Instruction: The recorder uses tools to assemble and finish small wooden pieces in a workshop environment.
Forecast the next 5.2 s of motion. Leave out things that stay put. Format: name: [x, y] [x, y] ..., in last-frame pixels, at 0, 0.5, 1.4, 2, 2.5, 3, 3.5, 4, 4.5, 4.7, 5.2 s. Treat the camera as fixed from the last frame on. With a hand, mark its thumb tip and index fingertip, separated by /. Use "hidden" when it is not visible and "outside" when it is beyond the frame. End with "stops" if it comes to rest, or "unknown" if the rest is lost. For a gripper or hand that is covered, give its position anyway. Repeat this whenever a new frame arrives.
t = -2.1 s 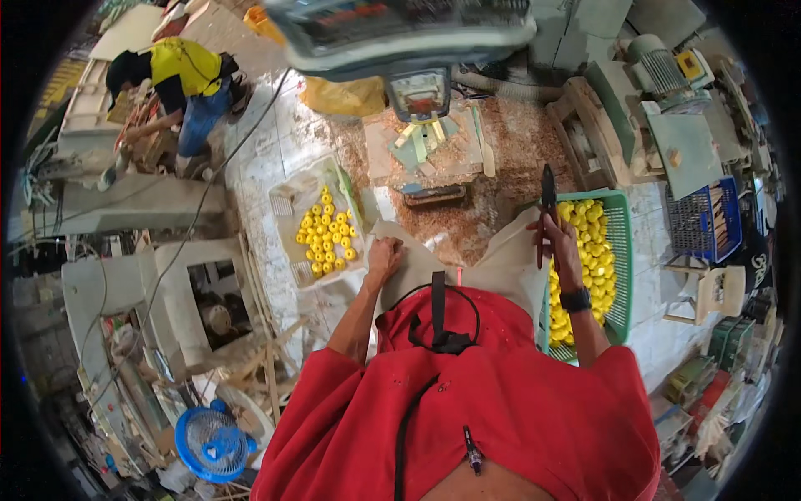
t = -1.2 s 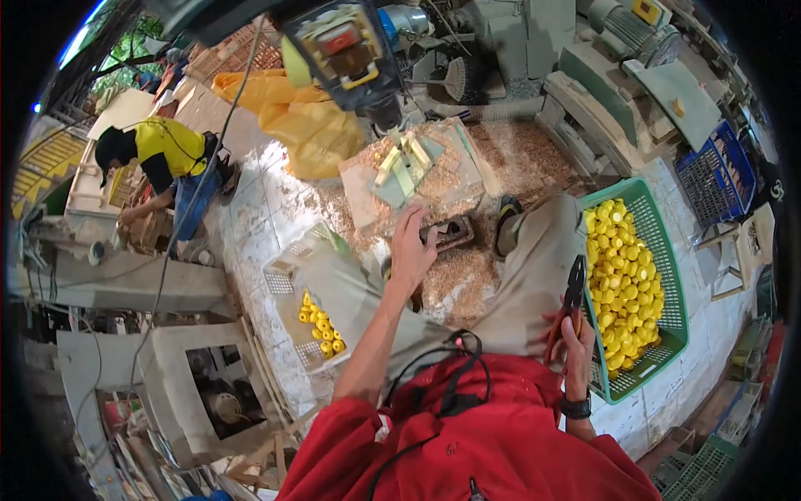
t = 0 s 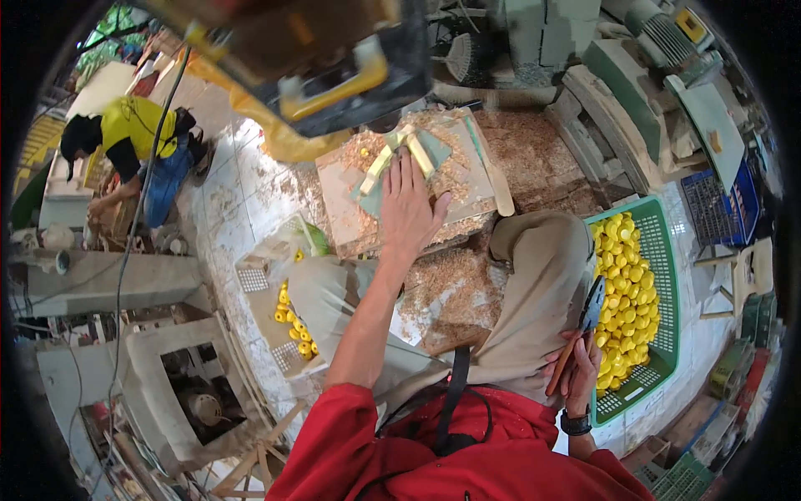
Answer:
orange-handled pliers: [579, 331] [582, 341] [584, 332] [567, 332] [540, 363] [430, 325] [421, 281] [407, 258] [411, 254] stops
black and silver pen: outside outside outside outside [419, 360] [441, 294] [482, 234] [447, 243] [445, 255] [450, 255] [454, 256]
left hand: [448, 192]/[408, 155] [480, 212]/[467, 181] [487, 470]/[509, 464] outside [383, 310]/[405, 305] [419, 267]/[430, 261] [449, 236]/[434, 214] [435, 219]/[432, 221] [434, 217]/[432, 205] [441, 221]/[431, 207] [445, 215]/[439, 208]
right hand: [586, 337]/[570, 335] [584, 349]/[568, 350] [587, 338]/[569, 332] [570, 337]/[557, 335] [540, 382]/[537, 366] [453, 318]/[448, 294] [474, 244]/[474, 227] [451, 256]/[451, 248] [450, 253]/[437, 254] [450, 250]/[439, 252] [446, 262]/[446, 264]

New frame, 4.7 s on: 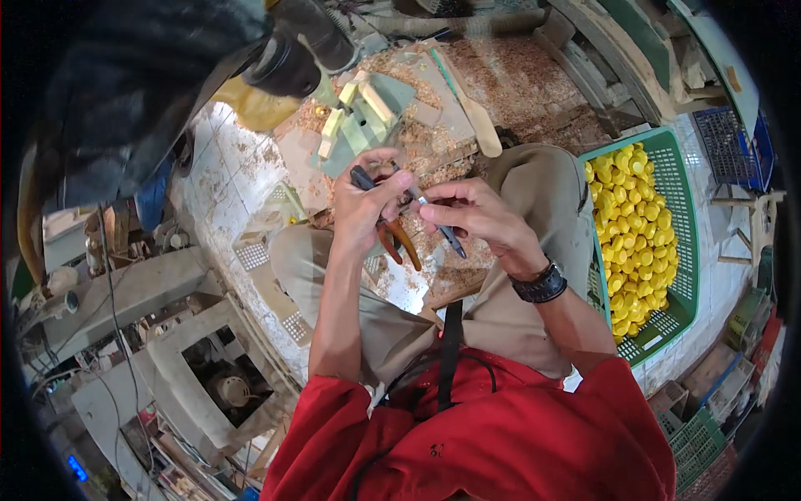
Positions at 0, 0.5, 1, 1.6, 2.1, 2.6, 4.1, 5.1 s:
orange-handled pliers: [386, 217] [385, 215] [388, 181] [392, 200] [386, 202] [398, 202] [369, 210] [360, 210]
black and silver pen: [429, 210] [432, 212] [436, 198] [490, 136] [440, 112] [445, 99] [401, 150] [400, 141]
left hand: [409, 175]/[399, 160] [413, 168]/[407, 159] [410, 159]/[405, 159] [401, 148]/[405, 160] [385, 147]/[391, 154] [400, 150]/[401, 152] [365, 156]/[370, 163] [363, 156]/[368, 165]
right hand: [422, 210]/[415, 210] [423, 222]/[425, 223] [419, 203]/[424, 204] [456, 149]/[460, 148] [404, 118]/[412, 113] [429, 92]/[425, 100] [410, 162]/[384, 142] [384, 147]/[372, 114]

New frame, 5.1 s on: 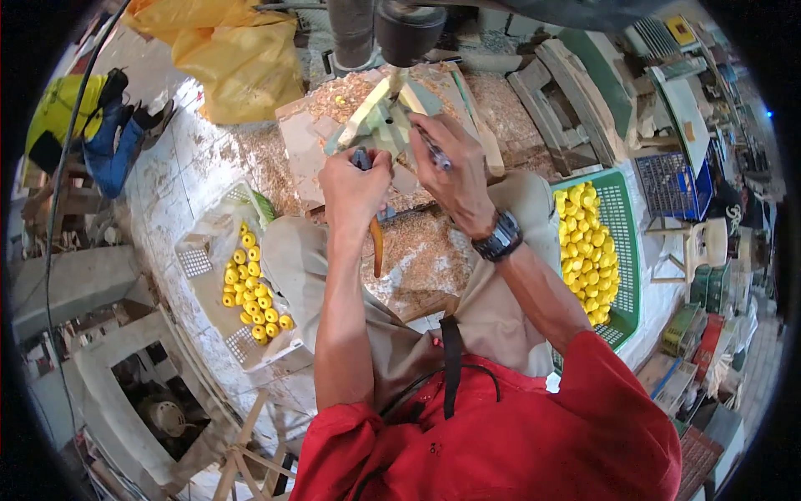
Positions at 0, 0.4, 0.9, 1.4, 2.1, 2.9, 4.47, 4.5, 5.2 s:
black and silver pen: [431, 145] [403, 132] [412, 129] [398, 131] [489, 55] [434, 71] [448, 85] [447, 86] [448, 94]
right hand: [417, 147]/[419, 112] [407, 144]/[401, 114] [400, 122]/[403, 110] [400, 142]/[401, 114] [473, 49]/[466, 54] [422, 79]/[434, 84] [436, 102]/[453, 106] [436, 102]/[453, 106] [439, 106]/[447, 108]

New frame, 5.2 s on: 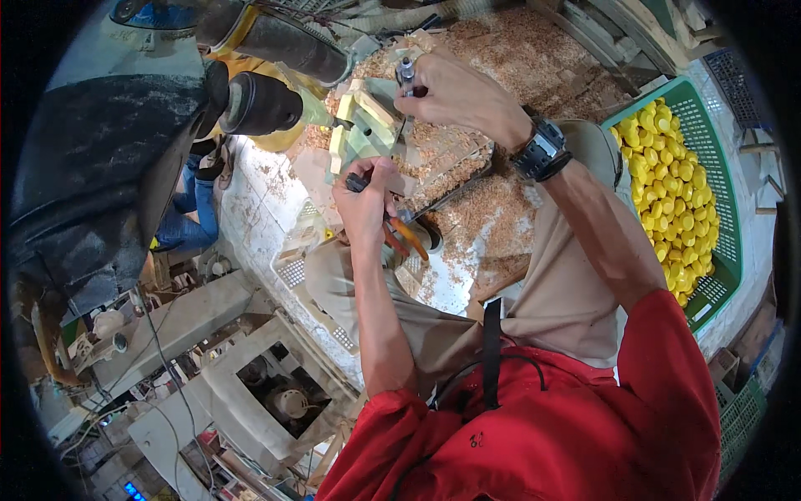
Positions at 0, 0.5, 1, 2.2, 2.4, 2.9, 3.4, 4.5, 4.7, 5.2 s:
orange-handled pliers: [389, 218] [390, 215] [440, 282] outside outside outside outside outside outside outside
black and silver pen: [407, 78] [441, 78] [550, 201] [751, 305] [763, 308] [589, 402] [500, 412] hidden hidden hidden
left hand: [384, 161]/[388, 163] [385, 157]/[389, 164] [438, 213]/[455, 207] outside outside outside outside outside outside outside
right hand: [400, 98]/[417, 90] [420, 94]/[440, 94] [534, 239]/[520, 204] [687, 434]/[717, 389] [736, 418]/[748, 373] unknown

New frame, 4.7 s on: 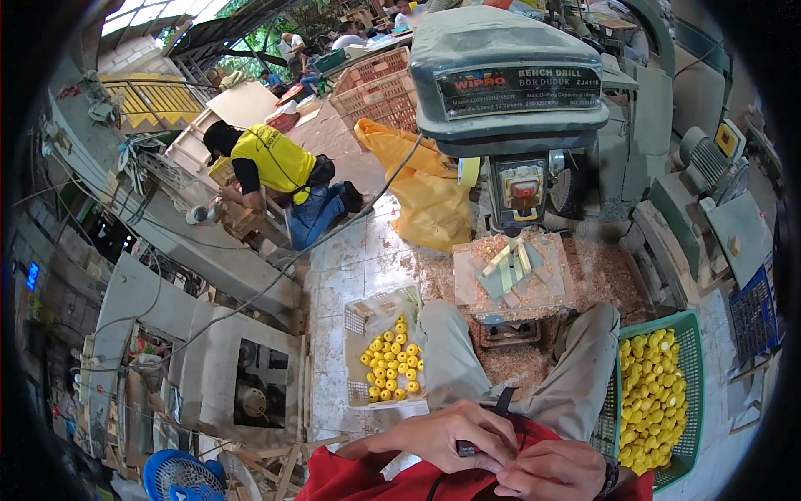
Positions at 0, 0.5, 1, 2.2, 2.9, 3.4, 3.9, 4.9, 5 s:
orange-handled pliers: [466, 448] [475, 435] [483, 437] [523, 349] [521, 338] [506, 339] [545, 341] [535, 306] [532, 306]
left hand: [495, 469]/[505, 463] [493, 453]/[505, 444] [491, 452]/[505, 449] [494, 297]/[505, 327] [493, 297]/[502, 317] [485, 276]/[486, 300] [541, 287]/[534, 292] [519, 285]/[497, 253] [517, 285]/[496, 253]
right hand: [501, 488]/[507, 476] [503, 473]/[507, 462] [519, 482]/[507, 472] [615, 256]/[615, 258] [545, 332]/[548, 334] [574, 284]/[576, 275] [545, 351]/[541, 347] [542, 324]/[526, 308] [539, 325]/[523, 311]

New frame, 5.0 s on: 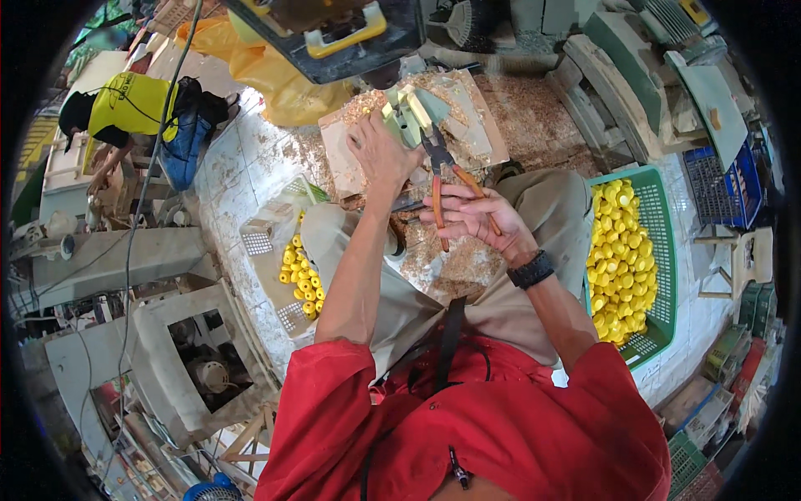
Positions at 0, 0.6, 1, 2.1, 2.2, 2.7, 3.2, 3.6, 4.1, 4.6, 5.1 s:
orange-handled pliers: [447, 179] [449, 178] [443, 170] [433, 176] [436, 176] [444, 150] [449, 131] [461, 124] [460, 118] [423, 142] [434, 132]
left hand: [420, 148]/[378, 114] [418, 148]/[377, 113] [415, 148]/[374, 115] [397, 154]/[367, 122] [403, 153]/[371, 118] [436, 140]/[466, 142] [435, 111]/[458, 106] [456, 106]/[473, 99] [457, 101]/[465, 98] [417, 129]/[442, 109] [433, 127]/[447, 116]
right hand: [464, 207]/[436, 186] [467, 202]/[437, 185] [462, 175]/[428, 178] [442, 179]/[419, 163] [445, 185]/[433, 160] [459, 149]/[442, 139] [465, 120]/[468, 107] [471, 124]/[474, 111] [469, 115]/[473, 102] [451, 142]/[444, 137] [452, 108]/[450, 88]

